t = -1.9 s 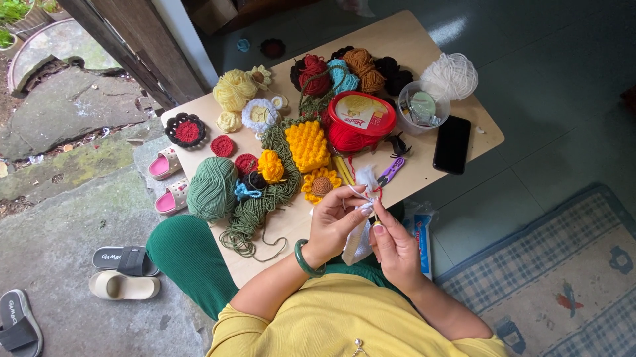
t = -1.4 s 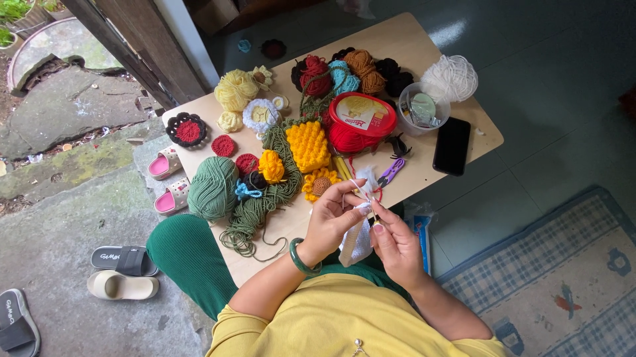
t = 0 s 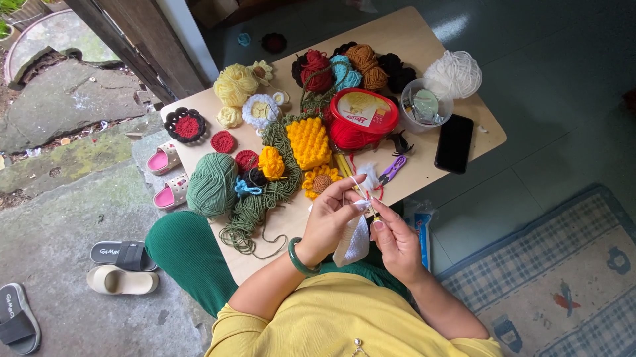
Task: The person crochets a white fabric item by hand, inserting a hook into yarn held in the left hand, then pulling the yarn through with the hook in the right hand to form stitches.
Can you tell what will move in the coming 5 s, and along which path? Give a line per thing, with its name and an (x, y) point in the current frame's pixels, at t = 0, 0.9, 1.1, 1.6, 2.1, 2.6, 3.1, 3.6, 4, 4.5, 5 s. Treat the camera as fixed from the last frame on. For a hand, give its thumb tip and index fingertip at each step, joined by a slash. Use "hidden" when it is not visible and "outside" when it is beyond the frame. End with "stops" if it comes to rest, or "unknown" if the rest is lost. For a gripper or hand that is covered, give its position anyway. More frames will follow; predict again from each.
right hand: (379, 226)/(372, 203) (380, 223)/(373, 200) (382, 224)/(370, 197) (379, 225)/(372, 198) (382, 225)/(374, 200) (385, 226)/(376, 200) (388, 226)/(375, 206) (393, 228)/(372, 210) (391, 227)/(371, 210) (384, 226)/(367, 210) (381, 223)/(369, 204)

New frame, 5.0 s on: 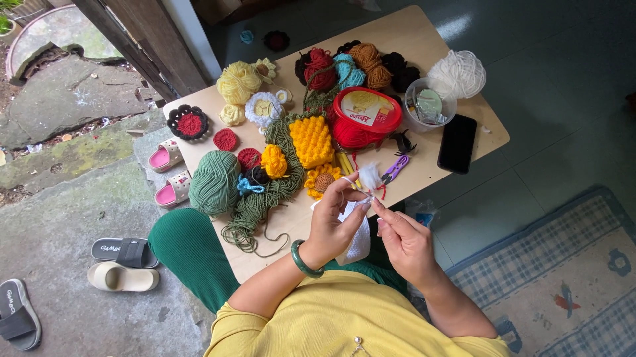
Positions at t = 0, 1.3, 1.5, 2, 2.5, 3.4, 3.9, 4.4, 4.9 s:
white crocheted fabric piece: (357, 241) (353, 245) (352, 242) (351, 241) (349, 247) (342, 248) (341, 250) (378, 244) (355, 236)
yellow-handled crochet hook: (379, 217) (378, 216) (378, 217) (382, 221) (394, 229) (397, 227) (408, 238) (416, 236) (401, 233)
left hand: (365, 206)/(357, 175) (372, 217)/(366, 173) (367, 212)/(361, 167) (363, 210)/(363, 166) (372, 220)/(384, 182) (374, 221)/(383, 181) (381, 225)/(393, 191) (385, 242)/(402, 193) (381, 247)/(370, 197)
right hand: (384, 223)/(372, 204) (383, 219)/(380, 198) (382, 223)/(382, 203) (386, 225)/(376, 211) (397, 227)/(381, 205) (402, 233)/(392, 220) (416, 241)/(401, 234) (426, 241)/(402, 217) (408, 239)/(390, 218)

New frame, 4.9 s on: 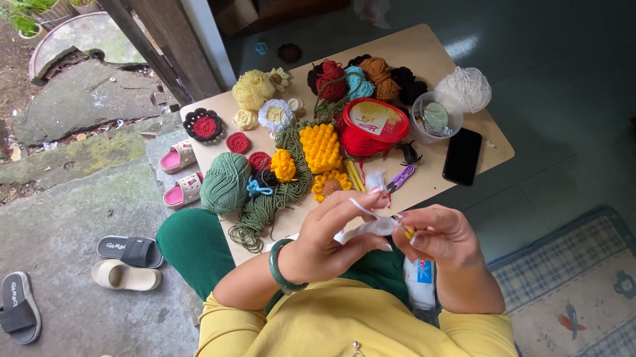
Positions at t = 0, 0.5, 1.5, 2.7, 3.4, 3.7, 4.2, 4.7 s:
white crocheted fabric piece: (366, 230) (345, 245) (344, 254) (343, 250) (337, 244) (344, 250) (333, 248) (329, 248)
yellow-handled crochet hook: (408, 233) (399, 203) (388, 197) (388, 200) (402, 223) (395, 213) (407, 224) (408, 232)
left hand: (390, 243)/(382, 192) (376, 198)/(371, 150) (372, 203)/(378, 174) (374, 211)/(372, 161) (384, 210)/(394, 175) (380, 215)/(383, 171) (373, 218)/(384, 182) (369, 222)/(389, 194)
right hand: (416, 240)/(399, 218) (404, 209)/(389, 187) (400, 214)/(382, 197) (397, 216)/(384, 200) (402, 212)/(393, 196) (396, 218)/(402, 196) (405, 228)/(407, 204) (412, 236)/(406, 210)

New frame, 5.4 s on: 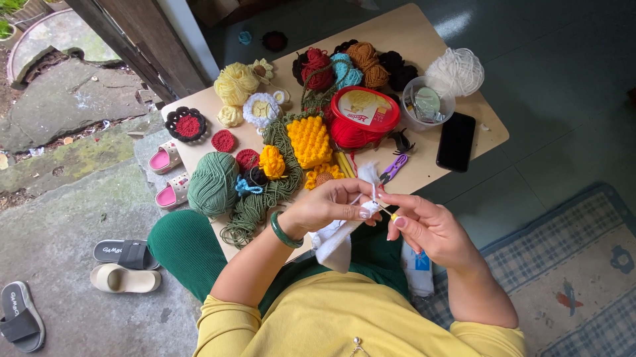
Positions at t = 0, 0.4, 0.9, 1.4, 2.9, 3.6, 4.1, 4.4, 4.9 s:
white crocheted fabric piece: (335, 245) (341, 207) (261, 113) (280, 161) (282, 166) stops
yellow-handled crochet hook: (393, 216) (376, 159) (345, 163) (353, 209) (348, 205) (342, 204) (353, 198) (362, 208) (404, 194)
left hand: (369, 217)/(383, 194) (359, 166)/(355, 97) (328, 158)/(293, 123) (335, 207)/(315, 171) (328, 211)/(324, 191) (332, 214)/(334, 199) (326, 211)/(335, 197) (326, 212)/(333, 199) (326, 207)/(332, 194)
right hand: (400, 220)/(383, 199) (376, 167)/(353, 156) (355, 178)/(335, 168) (355, 213)/(353, 194) (347, 206)/(354, 193) (345, 207)/(342, 196) (357, 202)/(355, 187) (358, 211)/(355, 198) (390, 190)/(390, 181)

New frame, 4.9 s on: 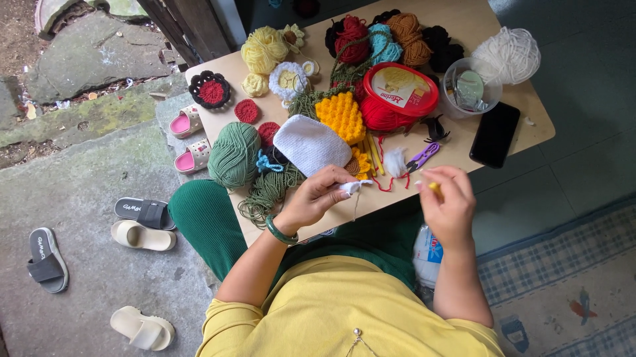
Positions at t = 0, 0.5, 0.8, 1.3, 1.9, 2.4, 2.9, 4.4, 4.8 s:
yellow-handled crochet hook: (434, 187) (413, 168) (409, 157) (397, 170) (471, 170) (421, 182) (382, 196) (379, 194) (409, 192)
tuft of white stuffing: (395, 162) (395, 162) (389, 159) (371, 166) (451, 150) (389, 171) (349, 174) (345, 182) (372, 177)
left hand: (350, 193)/(358, 181) (351, 185)/(357, 176) (353, 188)/(358, 178) (365, 177)/(359, 145) (372, 167)/(367, 141) (374, 173)/(384, 158) (360, 171)/(356, 170) (358, 181)/(351, 162) (359, 187)/(352, 165)
right hand: (419, 182)/(421, 172) (396, 170)/(408, 155) (398, 165)/(397, 148) (381, 170)/(379, 165) (455, 160)/(455, 162) (397, 174)/(404, 172) (362, 179)/(363, 170) (355, 183)/(357, 175) (385, 176)/(385, 169)

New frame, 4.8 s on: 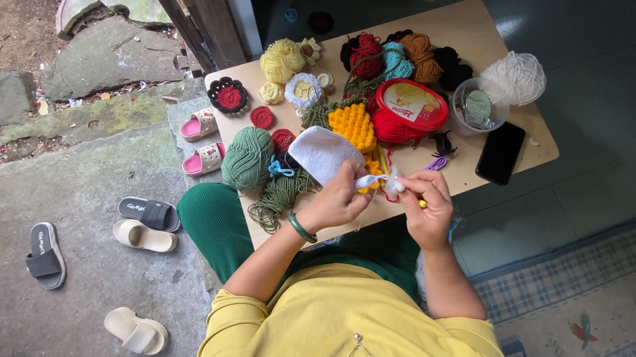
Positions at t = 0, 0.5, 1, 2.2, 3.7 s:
yellow-handled crochet hook: (422, 203) (442, 197) (413, 203) (407, 214) (405, 208)
left hand: (371, 196)/(366, 175) (376, 195)/(375, 182) (381, 202)/(384, 187) (377, 201)/(375, 184) (377, 200)/(376, 197)
right hand: (399, 186)/(399, 180) (391, 188)/(383, 182) (392, 191)/(392, 187) (384, 195)/(390, 187) (376, 204)/(384, 196)

